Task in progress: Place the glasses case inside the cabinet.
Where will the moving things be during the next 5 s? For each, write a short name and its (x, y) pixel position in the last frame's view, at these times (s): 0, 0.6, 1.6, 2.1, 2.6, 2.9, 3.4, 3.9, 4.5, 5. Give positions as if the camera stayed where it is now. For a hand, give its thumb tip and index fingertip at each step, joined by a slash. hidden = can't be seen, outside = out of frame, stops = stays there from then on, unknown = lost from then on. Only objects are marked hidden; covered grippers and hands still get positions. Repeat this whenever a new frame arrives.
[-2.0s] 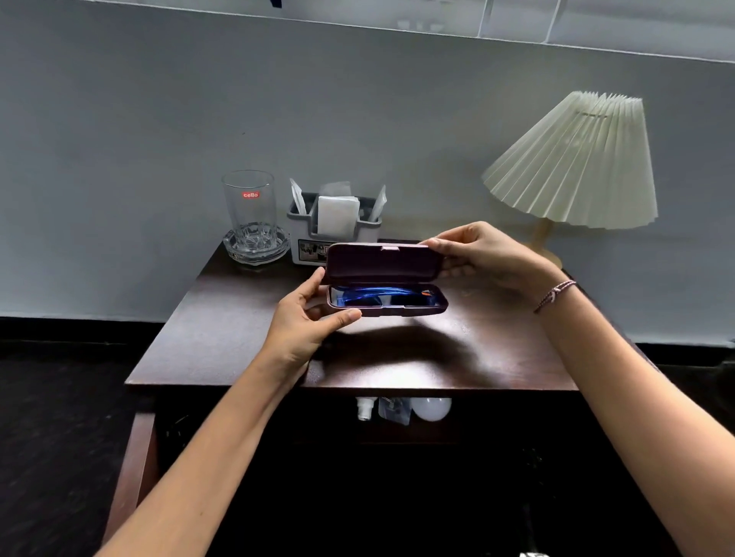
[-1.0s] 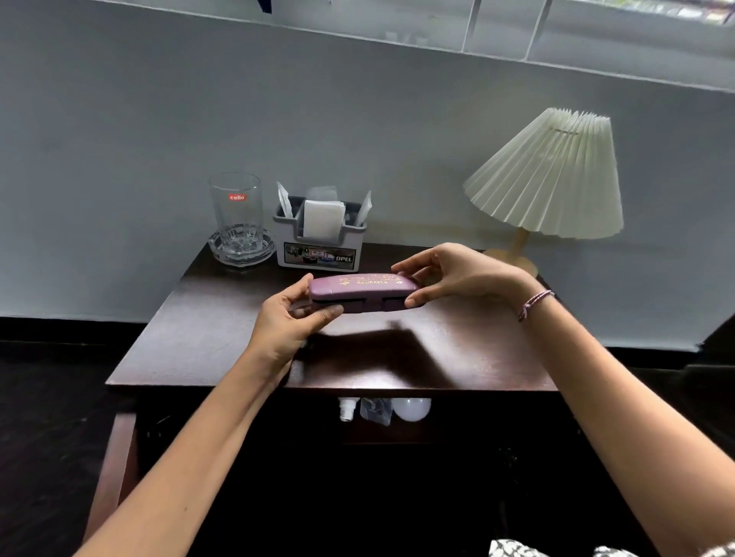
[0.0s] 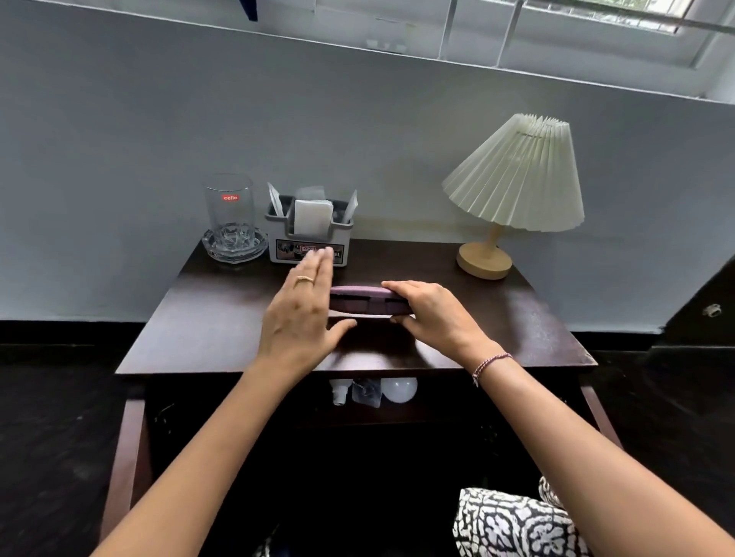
purple glasses case: (363, 301) (352, 301) (350, 302) (324, 345) (311, 385) (312, 420) hidden hidden hidden hidden
left hand: (354, 323)/(326, 250) (316, 318)/(334, 289) (330, 315)/(344, 285) (306, 355)/(317, 326) (288, 417)/(298, 375) (287, 447)/(300, 408) (273, 440)/(280, 418) (274, 440)/(275, 414) (280, 414)/(273, 374) (278, 411)/(274, 384)
right hand: (396, 316)/(383, 279) (365, 312)/(354, 265) (362, 308)/(356, 284) (341, 356)/(327, 319) (339, 411)/(318, 369) (332, 444)/(316, 408) (301, 437)/(290, 401) (303, 438)/(291, 401) (288, 422)/(289, 376) (292, 420)/(288, 381)

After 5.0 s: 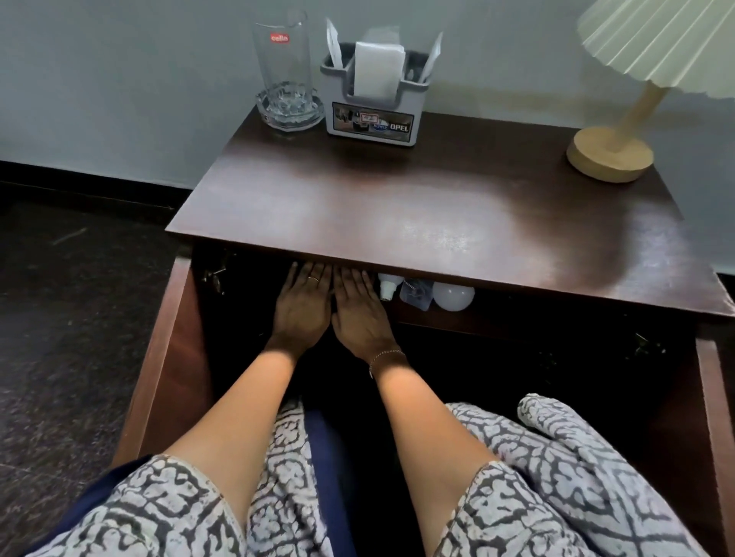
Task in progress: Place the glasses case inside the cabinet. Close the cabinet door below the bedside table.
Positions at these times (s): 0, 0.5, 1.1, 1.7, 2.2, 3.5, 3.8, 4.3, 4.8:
brown wooden cabinet door: (168, 368) (168, 368) (168, 368) (168, 368) (178, 396) (289, 332) (313, 323) (330, 322) (290, 305)
brown wooden cabinet door: (706, 442) (706, 442) (706, 442) (706, 442) (705, 496) (555, 368) (529, 343) (514, 343) (550, 331)
left hand: (324, 295)/(323, 270) (343, 303)/(334, 307) (332, 375)/(314, 291) (228, 539)/(208, 434) (136, 526)/(103, 475) (385, 364)/(354, 388) (404, 334)/(339, 353) (370, 345)/(358, 355) (384, 318)/(376, 316)
right hand: (337, 307)/(337, 269) (356, 317)/(351, 306) (460, 419)/(464, 316) outside/(662, 499) outside (459, 369)/(500, 398) (452, 340)/(484, 361) (455, 372)/(449, 361) (450, 341)/(445, 336)

